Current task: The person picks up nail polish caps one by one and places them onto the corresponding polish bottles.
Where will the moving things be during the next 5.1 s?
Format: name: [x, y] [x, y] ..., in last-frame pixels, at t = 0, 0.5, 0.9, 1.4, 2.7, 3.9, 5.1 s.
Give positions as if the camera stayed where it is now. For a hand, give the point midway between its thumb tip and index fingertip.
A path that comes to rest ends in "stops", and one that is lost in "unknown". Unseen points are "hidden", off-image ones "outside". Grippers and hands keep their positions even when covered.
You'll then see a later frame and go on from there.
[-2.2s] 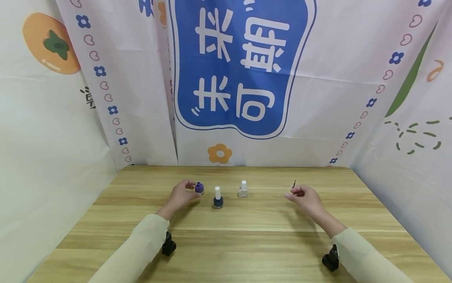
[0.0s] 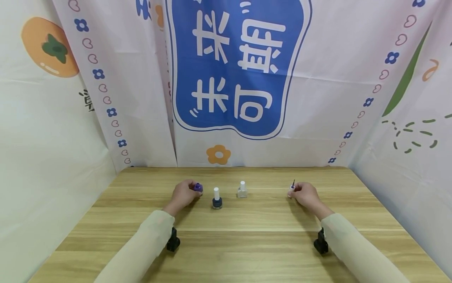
purple nail polish bottle: [198, 189] [197, 183] [195, 180] [197, 180] [223, 194] [234, 202] [237, 206]
white nail polish cap with brush: [291, 191] [293, 186] [294, 183] [291, 182] [270, 185] [259, 195] [254, 197]
left hand: [194, 190] [192, 185] [189, 183] [192, 183] [218, 197] [229, 204] [233, 209]
right hand: [284, 193] [284, 190] [286, 186] [282, 184] [261, 188] [250, 198] [244, 200]

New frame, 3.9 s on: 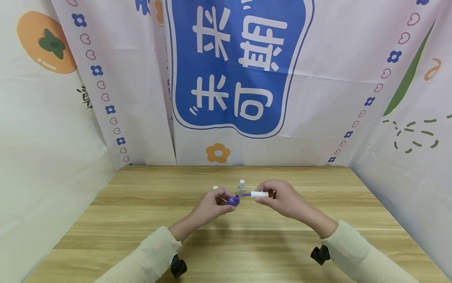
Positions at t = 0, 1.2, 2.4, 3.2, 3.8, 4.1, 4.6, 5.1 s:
purple nail polish bottle: [234, 201] [237, 206] [241, 206] stops
white nail polish cap with brush: [259, 194] [254, 196] [247, 195] [247, 195] stops
left hand: [228, 204] [232, 208] [236, 209] stops
right hand: [249, 197] [244, 199] [237, 199] [237, 201] [235, 195] [236, 197] [237, 198] [237, 193]

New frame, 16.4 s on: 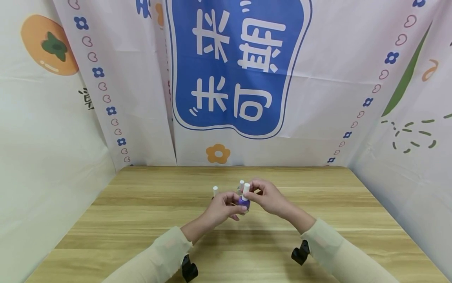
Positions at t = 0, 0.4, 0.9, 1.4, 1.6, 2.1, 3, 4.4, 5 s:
purple nail polish bottle: [244, 203] [244, 203] [246, 201] [252, 199] [254, 200] [259, 199] [262, 202] stops
white nail polish cap with brush: [246, 190] [246, 190] [250, 189] [256, 188] [258, 187] [263, 188] [266, 191] [264, 195] [262, 196]
left hand: [240, 206] [240, 206] [242, 204] [248, 202] [251, 201] [256, 201] [259, 203] [258, 207] [257, 207]
right hand: [238, 194] [238, 194] [240, 191] [247, 190] [250, 189] [254, 191] [258, 195] [256, 197] [255, 198]

